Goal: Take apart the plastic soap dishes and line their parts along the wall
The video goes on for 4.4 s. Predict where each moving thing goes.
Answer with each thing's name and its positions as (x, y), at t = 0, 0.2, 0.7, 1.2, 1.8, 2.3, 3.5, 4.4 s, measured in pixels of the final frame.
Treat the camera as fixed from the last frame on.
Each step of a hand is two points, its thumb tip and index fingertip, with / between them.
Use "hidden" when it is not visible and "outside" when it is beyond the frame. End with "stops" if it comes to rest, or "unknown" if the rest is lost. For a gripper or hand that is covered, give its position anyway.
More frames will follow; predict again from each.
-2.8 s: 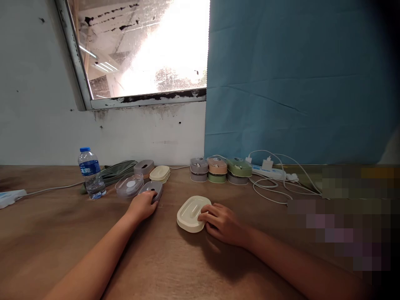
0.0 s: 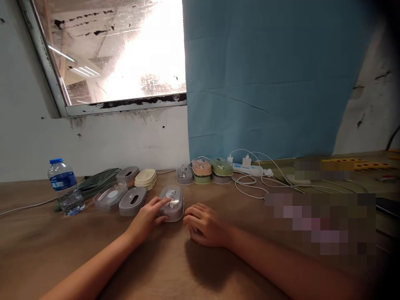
clear plastic soap dish cover: (171, 199) (175, 206) (159, 202) (160, 203) (105, 187) (110, 192) (105, 194) (105, 194)
gray slotted soap dish shell: (172, 204) (176, 216) (179, 216) (183, 215) (183, 214) (183, 214) (173, 204) (134, 193)
left hand: (167, 216)/(173, 200) (170, 229)/(175, 211) (162, 208)/(158, 194) (159, 214)/(164, 213) (103, 191)/(106, 188) (106, 199)/(108, 197) (168, 219)/(171, 210) (130, 201)/(136, 194)

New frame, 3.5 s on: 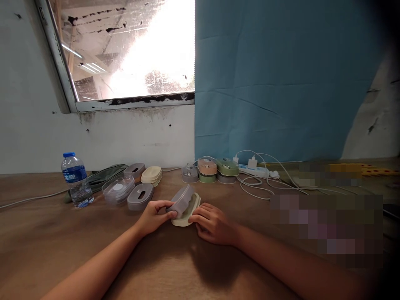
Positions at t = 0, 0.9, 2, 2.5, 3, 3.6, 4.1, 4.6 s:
gray slotted soap dish shell: (181, 201) (143, 188) (141, 190) stops
cream soap dish tray: (188, 212) (185, 214) (183, 209) (183, 204) (154, 165) (155, 170) (151, 171) (151, 171)
clear plastic soap dish cover: (189, 172) (189, 172) (189, 172) (189, 172) (189, 172) (189, 172) (190, 171) (188, 194)
gray slotted soap dish shell: (189, 174) (189, 174) (189, 174) (189, 174) (189, 174) (189, 174) (191, 174) (188, 199)
left hand: (176, 214)/(179, 206) (139, 196)/(144, 189) (140, 198)/(142, 190) (189, 219)/(187, 220) (154, 170)/(154, 171) (155, 176)/(154, 172) (190, 186)/(192, 173) (184, 213)/(184, 195)
right hand: (198, 224)/(189, 223) (198, 226)/(190, 225) (197, 223)/(193, 219) (199, 219)/(193, 207) (200, 217)/(198, 212) (200, 216)/(198, 213) (200, 216)/(197, 212) (201, 218)/(193, 198)

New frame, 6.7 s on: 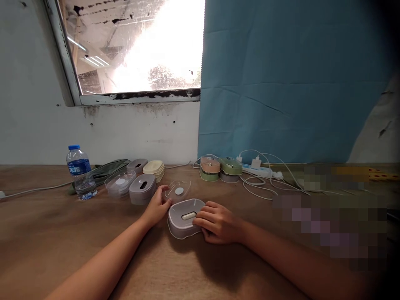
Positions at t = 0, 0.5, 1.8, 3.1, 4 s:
clear plastic soap dish cover: (179, 191) (178, 192) (168, 192) stops
gray slotted soap dish shell: (186, 217) (186, 214) (192, 205) (181, 168) (177, 173)
cream soap dish tray: (188, 216) (188, 213) (194, 204) (201, 206) (197, 199)
left hand: (171, 199)/(170, 189) (173, 204)/(181, 200) (174, 208)/(175, 197) (182, 174)/(184, 171) (179, 177)/(177, 174)
right hand: (204, 228)/(193, 226) (204, 226)/(193, 216) (205, 216)/(201, 210) (205, 221)/(193, 211) (206, 215)/(200, 208)

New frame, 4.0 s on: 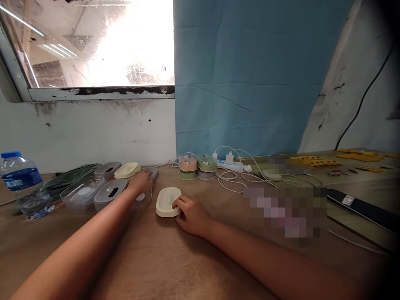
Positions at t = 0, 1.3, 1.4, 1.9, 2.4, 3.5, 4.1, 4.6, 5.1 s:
cream soap dish tray: (168, 202) (164, 175) stops
clear plastic soap dish cover: (188, 161) (188, 161) (188, 161) (188, 161) (187, 162) (175, 192) (172, 215) (177, 193) (183, 207)
pink slotted soap dish shell: (188, 164) (188, 164) (188, 164) (188, 164) (187, 165) (173, 197) (170, 223) (174, 222) (174, 222)
left hand: (154, 178)/(153, 175) (139, 205)/(140, 209) (139, 205)/(141, 207) (139, 205)/(145, 201) (136, 208)/(142, 194) (140, 211)/(152, 196) (146, 225)/(158, 208) (153, 223)/(156, 197) (153, 233)/(167, 230)
right hand: (181, 216)/(174, 209) (165, 182)/(166, 178) unknown

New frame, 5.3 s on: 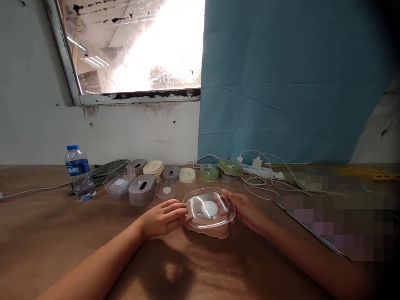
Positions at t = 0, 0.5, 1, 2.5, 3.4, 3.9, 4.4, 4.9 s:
clear plastic soap dish cover: (209, 208) (173, 181) (167, 188) stops
pink slotted soap dish shell: (207, 218) (207, 218) (207, 218) (160, 169) (144, 181) (143, 179) (139, 179) (139, 179)
cream soap dish tray: (204, 216) (204, 216) (204, 216) (209, 206) (209, 207) (192, 170) (186, 173) (186, 172)
left hand: (181, 222)/(196, 220) (165, 199)/(177, 190) (165, 198)/(174, 192) (160, 190)/(163, 179) (146, 189)/(148, 182) (147, 189)/(149, 181) (150, 190)/(153, 181) (151, 191)/(155, 181)
right hand: (221, 192)/(217, 200) (225, 192)/(222, 199) (226, 194)/(223, 201) (215, 221)/(213, 195) (231, 221)/(224, 219) (191, 183)/(189, 181) (182, 180)/(182, 177) (186, 180)/(183, 175)

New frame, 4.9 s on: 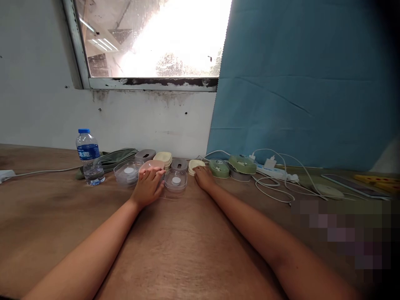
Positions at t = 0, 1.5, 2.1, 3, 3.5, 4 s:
clear plastic soap dish cover: (219, 166) (237, 182) (238, 216) (177, 178) stops
green slotted soap dish shell: (219, 168) (219, 168) (219, 168) (225, 216) (223, 211) (221, 216)
left hand: (163, 182)/(166, 173) (208, 212)/(219, 202) (211, 228)/(222, 228) (175, 190)/(183, 180) (176, 193)/(183, 181) (216, 236)/(221, 220)
right hand: (195, 174)/(192, 169) (261, 191)/(258, 187) (247, 197)/(238, 193) (244, 233)/(233, 198) (241, 236)/(229, 198) (240, 241)/(232, 219)

